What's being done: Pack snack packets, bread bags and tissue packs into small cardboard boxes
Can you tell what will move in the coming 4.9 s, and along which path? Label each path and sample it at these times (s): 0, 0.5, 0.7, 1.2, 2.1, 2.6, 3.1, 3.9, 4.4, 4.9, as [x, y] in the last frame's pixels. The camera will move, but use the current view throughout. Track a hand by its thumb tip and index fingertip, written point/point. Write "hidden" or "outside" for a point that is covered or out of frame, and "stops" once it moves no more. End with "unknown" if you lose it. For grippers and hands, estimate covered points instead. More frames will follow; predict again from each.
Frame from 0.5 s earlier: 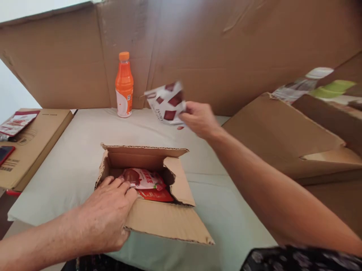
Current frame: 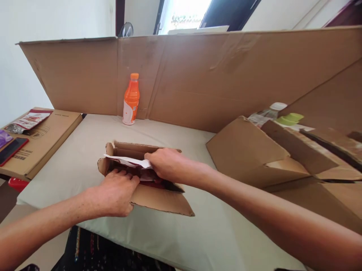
small cardboard box: [147, 181] [149, 182] [148, 179] [147, 171] [136, 165] [287, 223] [299, 215] stops
white packet with brown squares: [130, 163] [134, 167] [130, 169] [144, 165] hidden hidden hidden hidden hidden hidden
left hand: [127, 204]/[137, 187] [128, 203]/[134, 189] [128, 201]/[133, 189] [114, 185]/[114, 161] unknown
right hand: [162, 167]/[158, 172] [147, 170]/[146, 167] [141, 168]/[139, 171] [176, 156]/[167, 142] [166, 191]/[161, 167] outside outside [183, 249]/[177, 230] [182, 245]/[178, 227] [182, 245]/[178, 227]

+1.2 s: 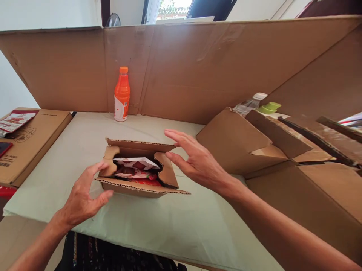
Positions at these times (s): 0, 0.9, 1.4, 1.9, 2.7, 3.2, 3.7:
small cardboard box: [140, 170] [130, 163] [268, 206] [277, 197] stops
right hand: [168, 152]/[159, 138] [160, 187]/[154, 163] [304, 251]/outside [305, 265]/outside [178, 241]/[172, 223] [178, 237]/[173, 220] [177, 237]/[173, 220]

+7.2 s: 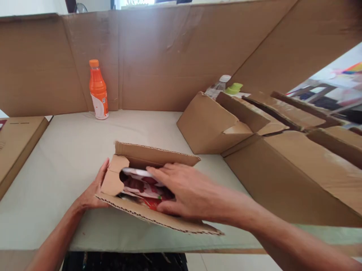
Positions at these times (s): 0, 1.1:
small cardboard box: [150, 188] [152, 200]
left hand: [118, 205]/[108, 159] [117, 212]/[115, 161]

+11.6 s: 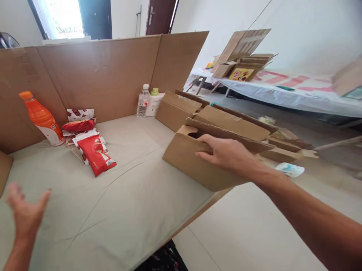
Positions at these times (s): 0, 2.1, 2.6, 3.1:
long cardboard box: [209, 158] [138, 205] [139, 204] [108, 226]
purple tissue pack: hidden hidden [136, 206] [110, 133]
right hand: [196, 151]/[194, 146] [133, 200]/[122, 212] [135, 213]/[118, 210] [108, 132]/[110, 136]

